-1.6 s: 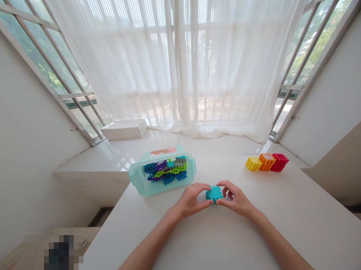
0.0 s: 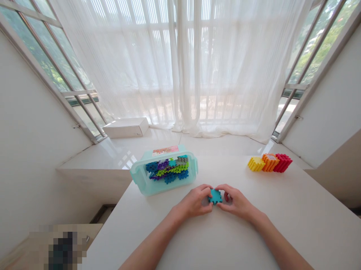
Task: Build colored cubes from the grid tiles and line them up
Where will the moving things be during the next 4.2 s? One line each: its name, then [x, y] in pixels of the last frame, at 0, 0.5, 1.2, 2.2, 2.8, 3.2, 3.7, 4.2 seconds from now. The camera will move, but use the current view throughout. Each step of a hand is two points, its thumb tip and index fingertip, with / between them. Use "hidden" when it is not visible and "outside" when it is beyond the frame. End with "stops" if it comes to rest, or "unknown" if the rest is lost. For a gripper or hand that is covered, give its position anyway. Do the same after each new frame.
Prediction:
teal grid tile: [215, 195] [215, 194] [216, 195] [222, 183] [222, 183] [222, 184] [222, 183] hidden
stack of teal grid tiles: [215, 199] [215, 198] [216, 199] [222, 187] [221, 186] [221, 186] [222, 186] [222, 189]
teal grid tile: [183, 157] [183, 157] [183, 157] [183, 157] [183, 157] [183, 157] [183, 163] [223, 182]
left hand: [210, 206]/[213, 200] [212, 205]/[213, 199] [212, 205]/[213, 199] [219, 193]/[220, 188] [203, 175]/[203, 175] [179, 160]/[180, 157] [181, 168]/[184, 164] [219, 181]/[220, 176]
right hand: [220, 204]/[215, 192] [219, 204]/[215, 191] [221, 203]/[216, 192] [224, 193]/[220, 180] [226, 186]/[226, 175] [225, 188]/[224, 177] [225, 189]/[223, 177] [226, 190]/[225, 174]

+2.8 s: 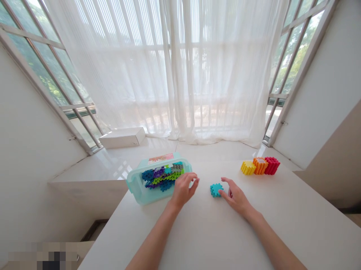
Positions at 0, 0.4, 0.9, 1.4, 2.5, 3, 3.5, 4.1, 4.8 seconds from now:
teal grid tile: [217, 188] [217, 189] [217, 189] hidden [218, 191] [218, 194] stops
teal grid tile: [178, 164] [178, 164] [179, 170] [217, 187] [218, 189] [218, 192] stops
left hand: [198, 181]/[198, 181] [174, 167]/[176, 165] [177, 175]/[179, 171] [213, 186]/[214, 181] [217, 198]/[217, 190] [217, 203]/[216, 194] stops
right hand: [221, 191]/[221, 180] [220, 193]/[219, 183] [220, 194]/[218, 182] [221, 194]/[219, 179] [221, 195]/[219, 188] [222, 199]/[219, 191] [223, 201]/[220, 192] [222, 202]/[220, 194] [222, 203]/[218, 190]

